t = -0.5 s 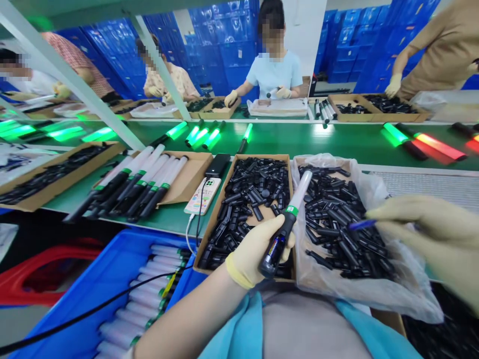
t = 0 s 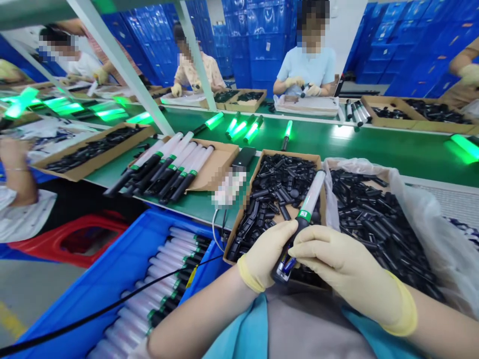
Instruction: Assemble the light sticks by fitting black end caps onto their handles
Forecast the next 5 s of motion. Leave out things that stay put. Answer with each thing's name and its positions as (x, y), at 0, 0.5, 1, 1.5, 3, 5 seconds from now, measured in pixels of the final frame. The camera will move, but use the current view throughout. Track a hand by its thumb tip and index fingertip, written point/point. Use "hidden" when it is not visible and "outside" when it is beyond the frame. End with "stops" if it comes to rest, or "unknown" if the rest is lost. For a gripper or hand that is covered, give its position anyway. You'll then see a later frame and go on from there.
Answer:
light stick with black handle and green band: (301, 223) (241, 206) (246, 207) (278, 201) (294, 180) hidden
small blue battery: (290, 264) (240, 239) (246, 244) hidden hidden hidden
black plastic cover: hidden hidden (280, 196) (281, 247) (308, 233) hidden
left hand: (302, 220)/(305, 232) (240, 204)/(253, 211) (243, 207)/(254, 221) (275, 204)/(286, 216) (316, 203)/(310, 191) (319, 210)/(330, 215)
right hand: (300, 255)/(288, 255) (278, 207)/(270, 206) (280, 202)/(279, 193) (284, 245)/(275, 232) (306, 242)/(308, 202) unknown

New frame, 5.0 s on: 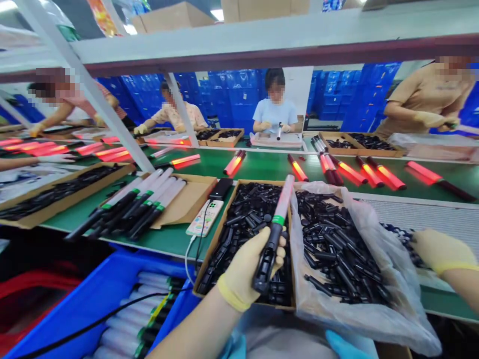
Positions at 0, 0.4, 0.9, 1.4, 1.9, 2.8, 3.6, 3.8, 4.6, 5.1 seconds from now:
light stick with black handle and green band: (275, 231) (296, 230) (290, 230) (286, 231) (292, 236) hidden (291, 238) (290, 241) (250, 231) (214, 232)
small blue battery: hidden (340, 273) (296, 271) (287, 261) (290, 265) hidden hidden hidden hidden hidden
small blue battery: hidden hidden hidden hidden hidden (305, 258) (293, 261) (292, 265) hidden hidden
small blue battery: hidden hidden hidden hidden hidden hidden hidden hidden (252, 269) (218, 265)
left hand: (273, 231)/(284, 235) (287, 228)/(310, 249) (282, 229)/(304, 250) (286, 229)/(295, 238) (294, 234)/(301, 244) unknown

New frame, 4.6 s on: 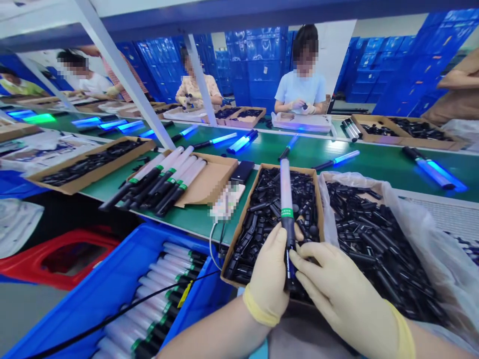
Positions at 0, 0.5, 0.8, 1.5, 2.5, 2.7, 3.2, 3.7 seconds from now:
light stick with black handle and green band: (287, 221) (245, 217) (254, 216) (290, 218) (297, 218) (297, 218) (309, 222) (307, 219)
small blue battery: (290, 263) (251, 253) (259, 254) (295, 264) (300, 258) (301, 258) (314, 264) hidden
black plastic cover: hidden hidden (299, 222) (317, 253) hidden hidden hidden hidden
black plastic cover: hidden hidden hidden hidden hidden hidden (338, 262) (312, 269)
left hand: (288, 227)/(301, 234) (244, 219)/(255, 224) (252, 218)/(267, 227) (285, 223)/(303, 233) (294, 222)/(306, 230) (295, 222)/(308, 231) (306, 225)/(318, 233) (315, 236)/(319, 227)
right hand: (304, 271)/(290, 264) (288, 221)/(284, 221) (294, 224)/(293, 224) (321, 244)/(312, 234) (369, 233)/(366, 232) (364, 237)/(361, 237) (345, 250)/(335, 232) (317, 261)/(316, 234)

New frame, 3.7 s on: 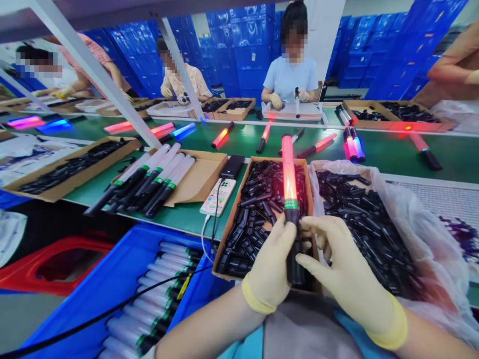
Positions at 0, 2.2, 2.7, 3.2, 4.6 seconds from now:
light stick with black handle and green band: hidden (266, 196) (326, 209) (323, 211) (310, 211)
small blue battery: hidden hidden (430, 214) (446, 215) (313, 245)
left hand: (299, 227)/(304, 217) (275, 202)/(275, 215) (318, 203)/(340, 216) (314, 203)/(339, 217) (309, 206)/(324, 214)
right hand: (302, 251)/(301, 225) (430, 221)/(429, 224) (431, 216)/(430, 226) (454, 234)/(447, 224) (457, 225)/(447, 228)

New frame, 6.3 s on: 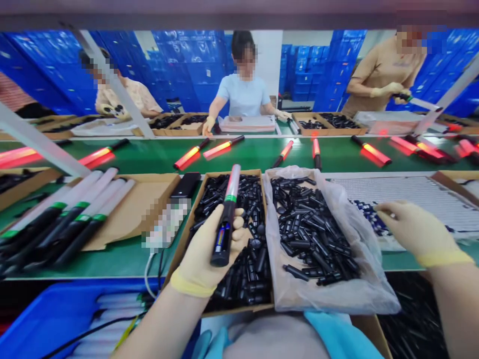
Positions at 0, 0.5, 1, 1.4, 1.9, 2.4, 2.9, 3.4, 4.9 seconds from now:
light stick with black handle and green band: (228, 211) (249, 230) (246, 236) (213, 250) (148, 256) (136, 263) (154, 260) (163, 250) (221, 233)
small blue battery: (220, 240) (241, 266) (245, 273) hidden hidden hidden hidden hidden hidden
small blue battery: hidden hidden (327, 220) (219, 291) (157, 295) (148, 303) (164, 301) (173, 288) (222, 271)
black plastic cover: hidden hidden hidden hidden hidden hidden hidden (225, 231) (361, 238)
left hand: (231, 210)/(245, 215) (249, 225)/(264, 232) (242, 231)/(258, 240) (211, 243)/(227, 249) (146, 255)/(165, 254) (133, 263)/(154, 260) (150, 257)/(172, 256) (159, 249)/(179, 248) (222, 234)/(231, 234)
right hand: (373, 211)/(368, 214) (366, 217)/(360, 219) (341, 227)/(330, 220) (224, 276)/(223, 282) (193, 241)/(187, 242) (209, 242)/(208, 236) (221, 229)/(218, 228) (223, 239)/(220, 229) (359, 234)/(361, 240)

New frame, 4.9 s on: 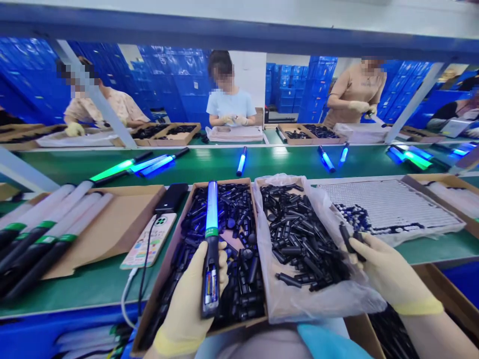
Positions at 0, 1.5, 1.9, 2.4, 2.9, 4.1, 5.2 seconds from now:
light stick with black handle and green band: (212, 245) (187, 256) (194, 248) (229, 191) (219, 219) (235, 250) (235, 247)
black plastic cover: (347, 239) (194, 309) (202, 308) (247, 215) (235, 254) hidden hidden
left hand: (213, 246)/(222, 245) (174, 260)/(205, 249) (181, 260)/(213, 249) (185, 250)/(185, 224) (192, 236)/(215, 230) (233, 255)/(244, 257) (227, 241)/(248, 253)
right hand: (345, 236)/(347, 242) (196, 307)/(194, 288) (210, 295)/(218, 256) (243, 222)/(249, 204) (229, 275)/(234, 256) (249, 245)/(245, 238) (272, 262)/(267, 242)

